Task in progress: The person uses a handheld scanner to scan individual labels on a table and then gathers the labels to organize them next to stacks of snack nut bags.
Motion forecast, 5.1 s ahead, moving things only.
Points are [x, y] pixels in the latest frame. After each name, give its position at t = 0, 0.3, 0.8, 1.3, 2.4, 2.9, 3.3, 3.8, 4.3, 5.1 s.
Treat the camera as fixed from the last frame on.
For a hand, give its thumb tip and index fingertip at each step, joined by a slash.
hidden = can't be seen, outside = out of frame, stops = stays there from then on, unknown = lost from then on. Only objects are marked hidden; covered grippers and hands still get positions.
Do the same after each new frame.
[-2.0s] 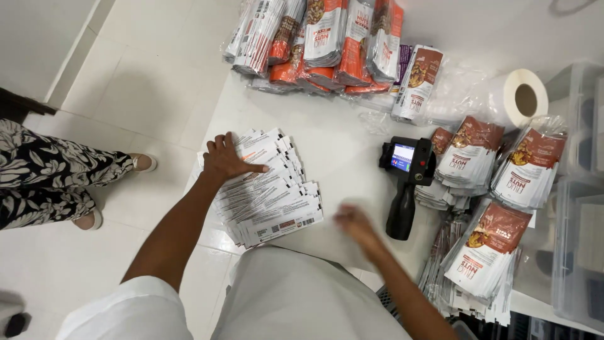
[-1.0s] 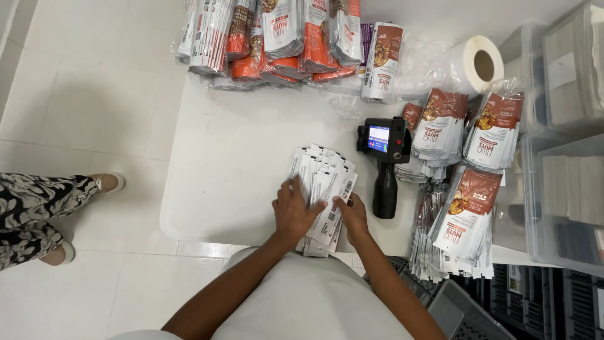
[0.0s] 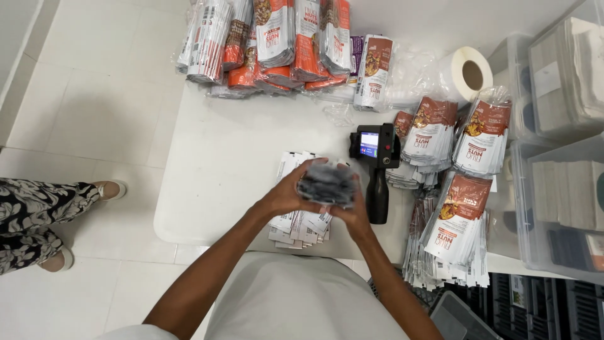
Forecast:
stack of flat white and brown pouch labels: [327, 187] [331, 187] [326, 186] [312, 192] [297, 176] [299, 177] [296, 175] stops
left hand: [325, 212]/[326, 161] [330, 196]/[328, 151] [343, 181]/[330, 158] [308, 177]/[291, 162] [271, 154]/[265, 143] [264, 153]/[265, 155] [278, 163]/[274, 156] [251, 157]/[251, 157] [282, 163]/[278, 160] [286, 151]/[283, 145]
right hand: [318, 206]/[344, 164] [324, 191]/[327, 176] [335, 177]/[327, 168] [310, 183]/[307, 183] [293, 162]/[293, 166] [290, 163]/[292, 168] [285, 159]/[287, 167] [281, 157]/[285, 164] [286, 163]/[290, 170] [277, 160]/[282, 167]

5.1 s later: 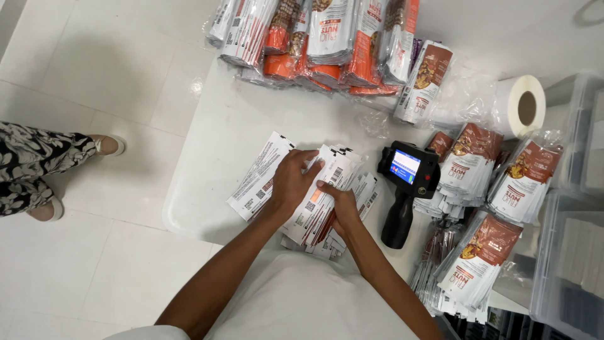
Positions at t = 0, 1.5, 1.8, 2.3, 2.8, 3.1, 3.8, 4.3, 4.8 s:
left hand: [321, 165]/[317, 157] [317, 180]/[314, 177] [283, 162]/[283, 162] [319, 179]/[317, 174] [274, 161]/[267, 149] [314, 185]/[309, 182] [293, 174]/[289, 176] [322, 195]/[310, 187] [283, 171]/[277, 172]

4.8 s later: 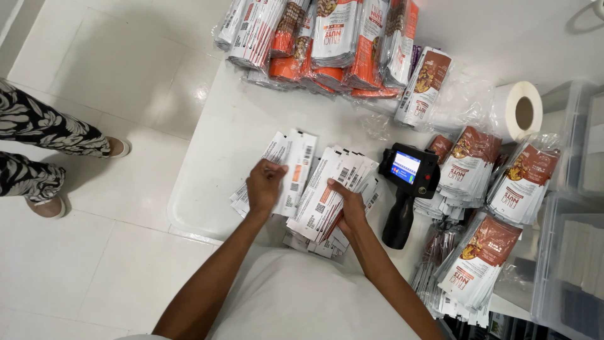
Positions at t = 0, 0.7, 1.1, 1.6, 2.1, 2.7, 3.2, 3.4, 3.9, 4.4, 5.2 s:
stack of flat white and brown pouch labels: [330, 194] [332, 193] [329, 194] [329, 194] [330, 192] [327, 195] [331, 196] [326, 196] [326, 195] [329, 194] [318, 210]
left hand: [286, 168]/[280, 169] [302, 171]/[301, 174] [313, 174]/[308, 169] [286, 165]/[281, 166] [319, 177]/[314, 175] [275, 170]/[268, 162] [296, 171]/[294, 172] [272, 171]/[266, 163] [277, 172]/[270, 165] [310, 181]/[305, 178] [280, 194]/[268, 185]
right hand: [324, 176]/[326, 182] [325, 178]/[326, 183] [321, 174]/[322, 179] [325, 175]/[325, 179] [321, 173]/[322, 179] [325, 175]/[325, 181] [323, 175]/[322, 182] [322, 173]/[322, 180] [324, 176]/[323, 181] [325, 176]/[321, 180] [395, 201]/[416, 198]

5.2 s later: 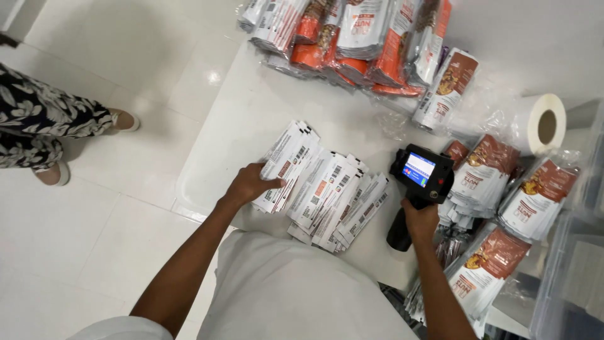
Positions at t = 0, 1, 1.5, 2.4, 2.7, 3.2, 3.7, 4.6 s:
stack of flat white and brown pouch labels: [328, 196] [328, 196] [328, 196] [341, 199] [340, 201] [342, 205] [350, 203] [351, 202]
black handheld scanner: [416, 191] [308, 178] [362, 155] [417, 176] [422, 178] stops
left hand: [290, 183]/[278, 173] [284, 182]/[256, 149] [286, 178]/[258, 147] [335, 205]/[311, 177] [333, 209]/[312, 179] [350, 193]/[319, 179] [358, 214]/[326, 182] [367, 217]/[348, 191]
right hand: [403, 202]/[425, 202] [313, 194]/[325, 189] [356, 177]/[362, 172] [413, 197]/[435, 193] [354, 202]/[375, 214] [367, 207]/[371, 209] [370, 207]/[368, 202] [358, 209]/[363, 191]

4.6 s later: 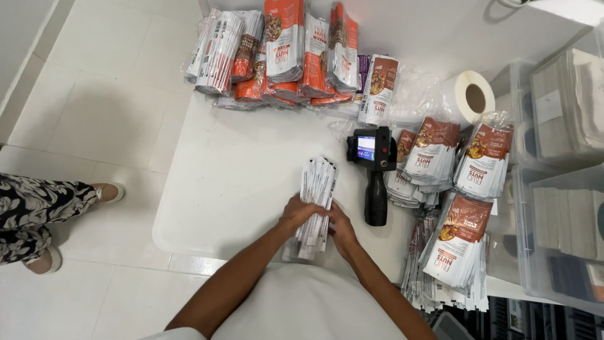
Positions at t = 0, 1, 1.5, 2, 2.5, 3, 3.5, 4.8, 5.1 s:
stack of flat white and brown pouch labels: [316, 206] [331, 217] [332, 233] [359, 187] [433, 127] [448, 105] [407, 152] [356, 209] [388, 186]
clear plastic sleeve: hidden hidden hidden hidden [501, 22] [501, 22] [347, 134] [352, 169] [387, 153]
left hand: [332, 215]/[314, 197] [316, 230]/[342, 220] [339, 140]/[356, 178] [355, 211]/[334, 179] [422, 213]/[404, 172] [405, 169]/[390, 152] [355, 114]/[367, 117] [355, 180]/[361, 163] [385, 184]/[381, 160]
right hand: [323, 210]/[327, 194] [341, 197]/[328, 200] [338, 206]/[326, 201] [360, 175]/[356, 165] [432, 114]/[434, 110] [444, 95]/[450, 83] [398, 178]/[405, 129] [348, 208]/[360, 177] [399, 167]/[406, 159]

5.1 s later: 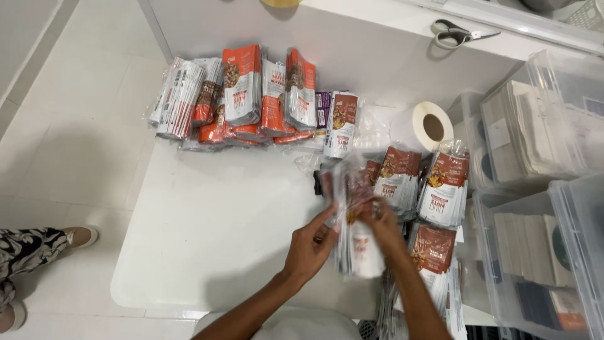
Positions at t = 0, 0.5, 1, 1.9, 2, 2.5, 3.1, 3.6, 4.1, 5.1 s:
stack of flat white and brown pouch labels: [355, 222] [388, 124] stops
clear plastic sleeve: [351, 189] [392, 108] stops
wrapped pack of brown and white nut bags: [342, 125] [342, 125] [346, 122] [358, 118] [365, 124] [277, 182] [280, 220] stops
wrapped pack of orange and white nut bags: [300, 89] [300, 89] [300, 89] [300, 89] [300, 89] [300, 89] [343, 84] [360, 113] stops
thick pack of orange and white nut bags: [243, 85] [243, 85] [243, 85] [243, 85] [243, 85] [243, 85] [243, 85] [227, 75] [223, 78] [223, 78]
flat pack of orange and white nut bags: [274, 95] [274, 95] [274, 95] [274, 95] [274, 95] [274, 95] [282, 93] [263, 89] [253, 87] [261, 92]
slim pack of brown and white nut bags: hidden hidden hidden hidden hidden hidden hidden hidden [289, 108] [322, 124]
left hand: [338, 229]/[336, 203] [289, 233]/[287, 224] [311, 225]/[306, 210] [313, 227]/[308, 211] [314, 225]/[309, 209] [297, 184]/[276, 178] [299, 155]/[308, 122] [289, 111]/[289, 81] [273, 106]/[271, 76] [288, 121]/[285, 94]
right hand: [356, 208]/[365, 198] [345, 118]/[359, 110] [327, 136]/[360, 120] [348, 127]/[354, 128] [365, 129]/[364, 129] [323, 132]/[316, 128] [325, 112]/[349, 92] [317, 122]/[318, 121] [309, 128]/[331, 107] [344, 133]/[348, 145]

